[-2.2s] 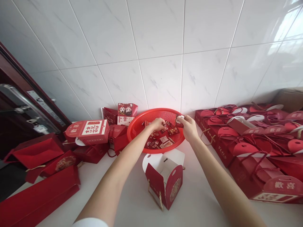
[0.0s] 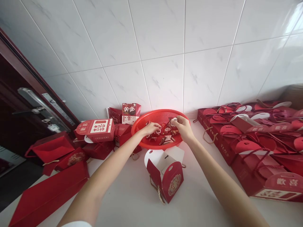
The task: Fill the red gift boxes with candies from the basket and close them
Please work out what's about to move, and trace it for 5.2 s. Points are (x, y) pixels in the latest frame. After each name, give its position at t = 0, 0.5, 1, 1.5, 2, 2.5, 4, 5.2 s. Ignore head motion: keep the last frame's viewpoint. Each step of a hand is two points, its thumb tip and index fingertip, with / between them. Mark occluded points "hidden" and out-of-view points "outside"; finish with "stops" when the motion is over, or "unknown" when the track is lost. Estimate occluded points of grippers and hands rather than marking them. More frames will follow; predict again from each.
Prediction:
handful of wrapped candies: (174, 122) (173, 122) (173, 123) (173, 123) (175, 119) (172, 122) (168, 126) (176, 121)
left hand: (159, 130)/(161, 131) (160, 147)/(158, 143) (165, 147)/(163, 145) (161, 147)/(161, 143) (163, 118)/(165, 119) (161, 117)/(162, 115) unknown
right hand: (171, 120)/(175, 123) (170, 120)/(175, 124) (169, 121)/(175, 124) (169, 121)/(174, 124) (172, 116)/(173, 118) (169, 117)/(171, 120) (164, 124)/(170, 128) (174, 115)/(177, 115)

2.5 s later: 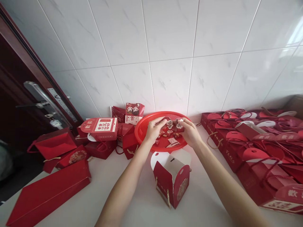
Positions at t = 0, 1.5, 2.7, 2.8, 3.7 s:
right hand: (177, 119)/(178, 122) (171, 127)/(177, 131) (181, 118)/(183, 118) stops

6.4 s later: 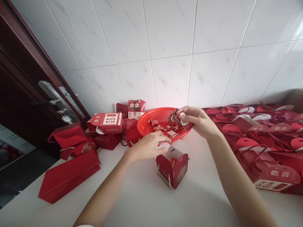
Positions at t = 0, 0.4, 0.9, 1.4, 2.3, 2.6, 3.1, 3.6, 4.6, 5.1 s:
handful of wrapped candies: (179, 118) (170, 140) (180, 157) (173, 168) (171, 169) (171, 169) (172, 170) (174, 172) (176, 168) (176, 168)
left hand: (169, 150)/(172, 144) (162, 170)/(163, 153) (161, 174)/(173, 154) (161, 170)/(172, 150) (162, 172)/(172, 148) (162, 172)/(174, 148) (163, 172)/(172, 148) (162, 173)/(173, 150) (166, 172)/(173, 147) (168, 171)/(172, 146)
right hand: (180, 116)/(178, 115) (172, 145)/(167, 144) (181, 159)/(176, 164) (177, 156)/(173, 161) (181, 170)/(179, 172) (179, 171)/(178, 172) (181, 172)/(178, 173) (181, 167)/(179, 170) unknown

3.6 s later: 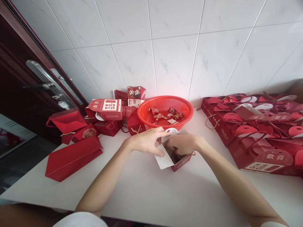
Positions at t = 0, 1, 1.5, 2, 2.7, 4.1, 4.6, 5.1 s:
small red gift box with gold emblem and cord handles: (174, 154) (176, 151) (177, 150) (179, 150) (181, 149) (178, 152) (180, 153) (184, 150)
left hand: (163, 156)/(173, 136) (166, 155)/(173, 133) (169, 154)/(173, 132) (174, 146)/(176, 133) (181, 145)/(184, 141) (178, 147)/(180, 139) (176, 148)/(180, 140) (197, 134)/(193, 114)

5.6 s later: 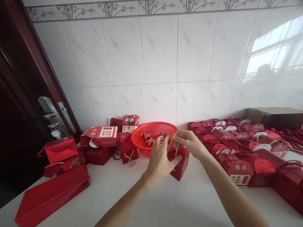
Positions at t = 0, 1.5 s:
small red gift box with gold emblem and cord handles: (177, 163) (178, 172)
left hand: (179, 155)/(171, 135) (175, 174)/(177, 162)
right hand: (171, 138)/(174, 141) (176, 150)/(179, 151)

